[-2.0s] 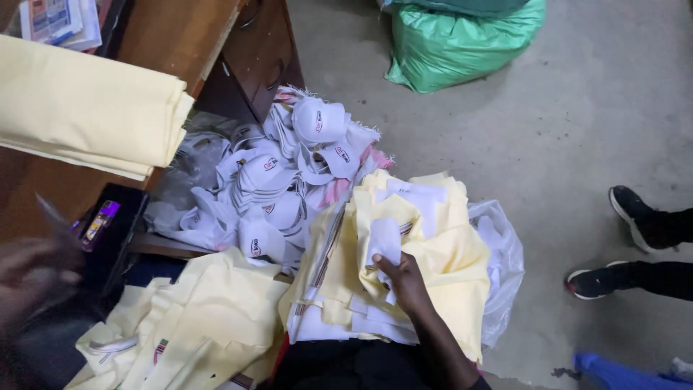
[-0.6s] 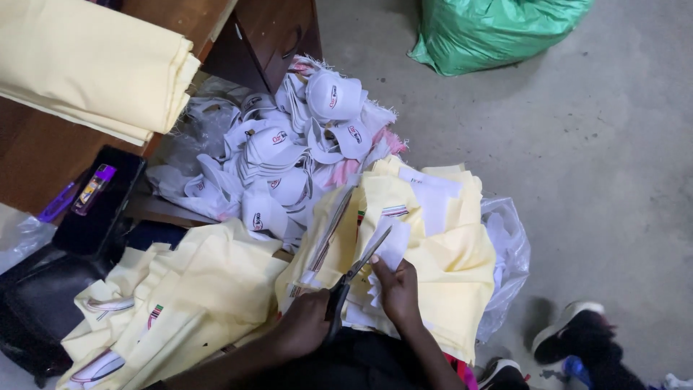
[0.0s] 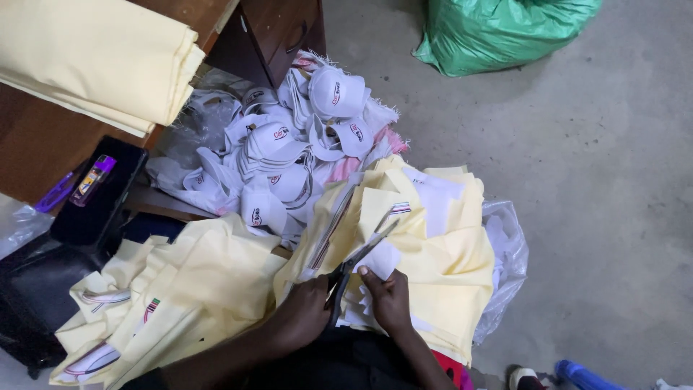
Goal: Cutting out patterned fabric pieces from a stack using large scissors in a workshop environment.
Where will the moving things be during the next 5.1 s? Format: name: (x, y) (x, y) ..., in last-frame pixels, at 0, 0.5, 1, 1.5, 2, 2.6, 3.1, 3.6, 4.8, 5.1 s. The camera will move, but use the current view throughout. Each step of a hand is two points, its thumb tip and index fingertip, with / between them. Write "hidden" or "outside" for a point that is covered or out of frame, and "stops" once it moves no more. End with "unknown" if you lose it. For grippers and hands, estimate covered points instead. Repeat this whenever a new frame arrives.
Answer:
large black-handled scissors: (349, 264) (348, 199) (360, 225) (175, 274) (422, 219) (421, 219) (419, 216) (425, 228) (418, 223) (382, 187)
yellow embroidered fabric piece: (422, 260) (414, 248) (398, 263) (213, 269) stops
yellow embroidered fabric piece: hidden hidden hidden (408, 242) (418, 252) (417, 250) (412, 255) (414, 259) (435, 253) (422, 242)
small white backing scrap: (380, 259) (402, 275) (480, 307) (454, 294) hidden hidden hidden hidden hidden hidden
white backing sheet piece: hidden hidden hidden (426, 252) (439, 242) (434, 239) (433, 256) (476, 298) (489, 243) hidden
left hand: (336, 302)/(336, 286) (346, 236)/(333, 215) (336, 248)/(344, 241) (187, 265)/(185, 260) (400, 239)/(395, 231) (400, 240)/(396, 233) (400, 237)/(396, 230) (400, 248)/(397, 236) (405, 247)/(402, 243) (379, 218)/(362, 206)
right hand: (362, 267)/(371, 287) (395, 278)/(390, 279) (474, 303)/(473, 313) (458, 267)/(443, 277) (423, 266)/(445, 266) (410, 258)/(438, 247) (415, 261)/(427, 255) (458, 280)/(460, 272) (475, 248)/(499, 255) (498, 241)/(492, 239)

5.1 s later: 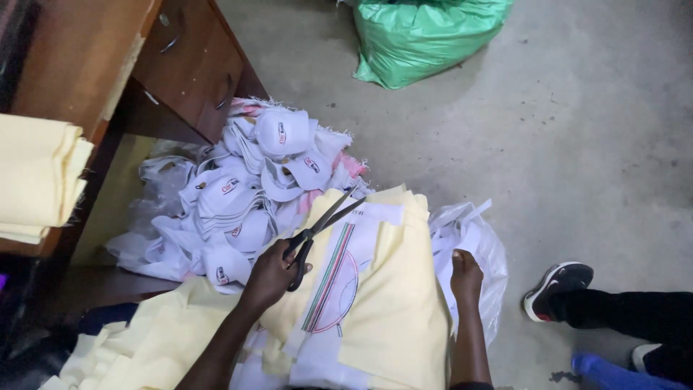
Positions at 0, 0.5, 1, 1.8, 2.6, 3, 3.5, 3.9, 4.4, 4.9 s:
large black-handled scissors: (310, 233) (215, 260) (258, 310) (286, 346) (289, 361) (289, 335) (305, 330) (302, 331) (299, 323) (288, 316)
yellow embroidered fabric piece: (363, 282) (343, 281) (345, 292) (382, 251) (368, 276) (366, 274) (362, 279) (356, 282) (351, 289) (346, 294)
left hand: (311, 267)/(294, 257) (227, 300)/(212, 294) (259, 358)/(260, 351) outside outside (277, 389)/(275, 389) (294, 385)/(290, 377) (291, 382)/(289, 376) (288, 366)/(284, 359) (278, 368)/(273, 360)
right hand: (458, 255)/(453, 253) (308, 363)/(314, 303) (341, 354)/(320, 333) (421, 269)/(418, 272) (351, 261)/(345, 256) (348, 268)/(341, 260) (339, 278)/(329, 268) (327, 293)/(316, 279) (310, 311)/(312, 331) (296, 327)/(292, 318)

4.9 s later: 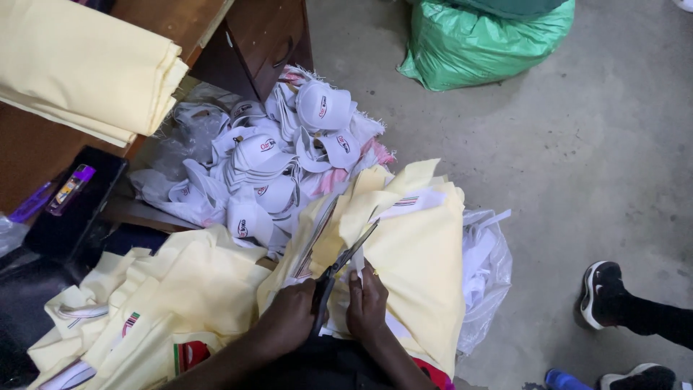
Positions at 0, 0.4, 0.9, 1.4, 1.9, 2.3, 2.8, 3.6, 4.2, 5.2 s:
large black-handled scissors: (337, 266) (333, 265) (304, 237) (334, 222) (350, 200) (363, 196) (346, 164) (402, 255) (410, 245) (334, 230)
yellow embroidered fabric piece: (403, 255) (402, 255) (390, 250) (381, 259) (382, 256) (379, 259) (387, 259) (396, 271) (448, 251) (408, 279)
long white backing strip: hidden hidden hidden hidden hidden hidden hidden (388, 246) (450, 223) (357, 280)
left hand: (323, 310)/(318, 303) (323, 309)/(316, 286) (299, 278)/(302, 281) (329, 256)/(325, 252) (339, 228)/(337, 225) (352, 217)/(348, 216) (359, 198)/(357, 193) (371, 271)/(371, 264) (424, 298)/(432, 281) (339, 276)/(333, 260)
right hand: (355, 275)/(347, 267) (355, 277)/(348, 259) (356, 280)/(353, 252) (387, 312)/(383, 289) (373, 256)/(372, 253) (356, 249)/(353, 233) (361, 252)/(358, 234) (383, 232)/(386, 255) (448, 188)/(460, 216) (357, 250)/(353, 267)

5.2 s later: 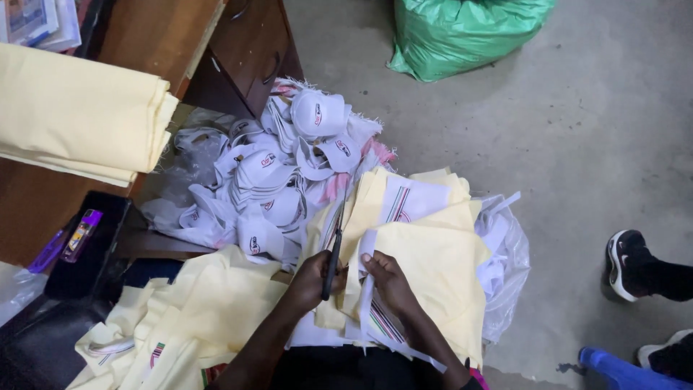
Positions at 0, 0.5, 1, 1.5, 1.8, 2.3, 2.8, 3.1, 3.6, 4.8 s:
large black-handled scissors: (338, 236) (319, 234) (330, 270) (291, 334) (299, 310) (314, 296) (321, 291) (309, 283) (272, 287) (368, 250)
long white backing strip: (366, 284) (355, 291) (358, 294) (354, 293) (348, 296) (343, 306) (342, 309) (349, 304) (377, 274) (383, 309)
left hand: (348, 281)/(341, 267) (334, 278)/(328, 271) (332, 316)/(323, 308) (258, 384)/outside (281, 356)/(272, 352) (294, 339)/(289, 341) (292, 326)/(287, 331) (291, 307)/(274, 293) (231, 305)/(229, 308) (372, 297)/(368, 279)
right hand: (362, 254)/(360, 271) (352, 267)/(377, 286) (350, 264)/(369, 283) (351, 261)/(372, 277) (344, 263)/(367, 282) (335, 281)/(370, 298) (337, 292)/(368, 308) (358, 275)/(357, 280) (379, 250)/(385, 274) (374, 274)/(387, 281)

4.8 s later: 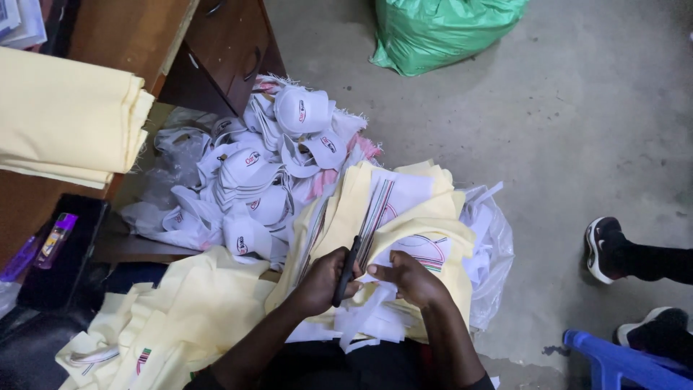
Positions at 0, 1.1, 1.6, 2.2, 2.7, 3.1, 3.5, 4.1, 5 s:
large black-handled scissors: (356, 243) (356, 199) (325, 199) (317, 307) (338, 277) (343, 233) (351, 212) (372, 212) (399, 211)
yellow embroidered fabric piece: (412, 260) (407, 262) (400, 264) (403, 256) (398, 255) (397, 258) (388, 263) (321, 274) (222, 292)
long white backing strip: (374, 301) (372, 291) (381, 264) (383, 253) (377, 258) (374, 262) (424, 252) (478, 243) hidden
white backing sheet piece: hidden hidden hidden hidden hidden hidden hidden (399, 238) (413, 230)
left hand: (362, 289)/(358, 272) (373, 243)/(364, 233) (335, 237)/(321, 235) (296, 354)/(288, 353) (324, 315)/(317, 328) (337, 269)/(330, 270) (344, 239)/(336, 227) unknown
right hand: (363, 266)/(376, 273) (368, 286)/(365, 276) (383, 255)/(371, 251) (385, 242)/(374, 239) (375, 252)/(364, 245) (366, 257)/(360, 258) (440, 246)/(433, 240) (476, 250)/(483, 248) (399, 240)/(419, 245)

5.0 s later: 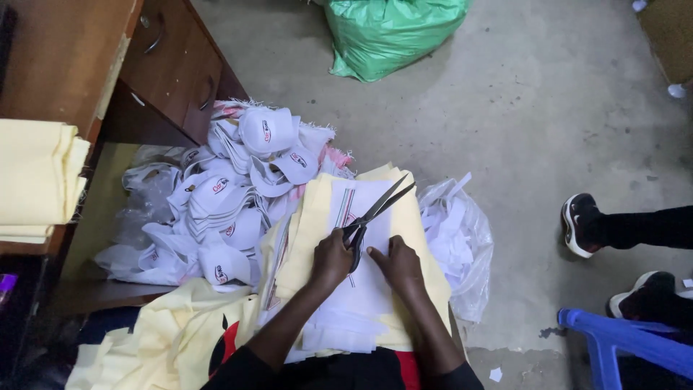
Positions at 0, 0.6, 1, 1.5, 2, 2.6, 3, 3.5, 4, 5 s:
large black-handled scissors: (363, 221) (365, 226) (298, 212) (243, 263) (349, 176) (351, 184) (357, 179) (361, 184) (343, 174) (368, 180)
yellow embroidered fabric piece: (363, 255) (364, 262) (356, 248) (349, 241) (374, 237) (373, 236) (376, 235) (376, 237) (372, 235) (379, 238)
white backing sheet piece: (379, 238) (481, 247) (429, 236) (338, 284) (395, 263) (393, 261) stops
left hand: (352, 250)/(347, 244) (351, 251)/(346, 241) (307, 242)/(298, 249) (271, 298)/(265, 289) (345, 197)/(336, 198) (345, 204)/(336, 204) (345, 202)/(336, 198) (350, 204)/(340, 199) (333, 197)/(328, 195) (346, 195)/(345, 184)
right hand: (367, 250)/(388, 252) (479, 230)/(475, 223) (430, 260)/(430, 241) (363, 251)/(365, 254) (363, 248)/(350, 222) (357, 244)/(345, 222) (360, 244)/(347, 221) (355, 241)/(347, 226) (358, 246)/(347, 223) (357, 246)/(350, 219)

